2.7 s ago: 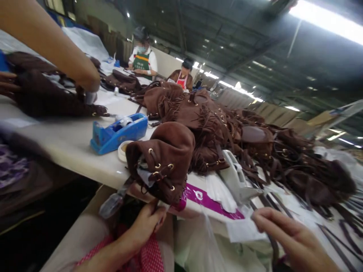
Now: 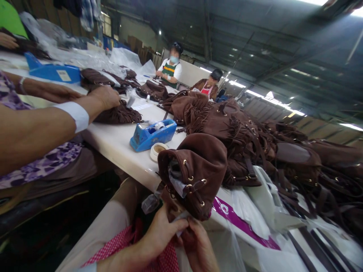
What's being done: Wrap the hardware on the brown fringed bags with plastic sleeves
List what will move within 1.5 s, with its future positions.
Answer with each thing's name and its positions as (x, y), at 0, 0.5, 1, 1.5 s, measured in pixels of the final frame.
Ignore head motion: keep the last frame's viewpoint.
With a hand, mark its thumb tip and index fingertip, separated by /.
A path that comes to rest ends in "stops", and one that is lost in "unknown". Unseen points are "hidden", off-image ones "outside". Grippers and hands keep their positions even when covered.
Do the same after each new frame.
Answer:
left hand: (188, 221)/(184, 204) (189, 246)/(191, 212) (160, 167)/(162, 156) (164, 174)/(177, 164)
right hand: (189, 219)/(184, 220) (187, 216)/(182, 217) (214, 188)/(223, 178) (217, 151)/(211, 153)

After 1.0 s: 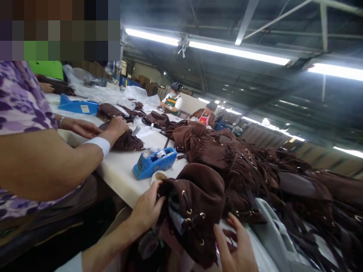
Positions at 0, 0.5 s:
left hand: (160, 200)/(163, 187) (164, 207)/(177, 197)
right hand: (215, 227)/(224, 215) (214, 185)/(210, 186)

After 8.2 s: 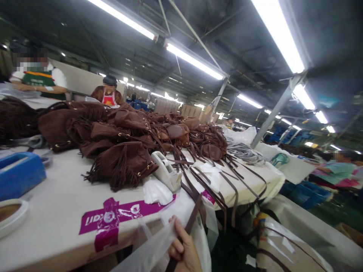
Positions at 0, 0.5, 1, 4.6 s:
long translucent plastic sleeve: hidden (147, 256) (154, 246) outside

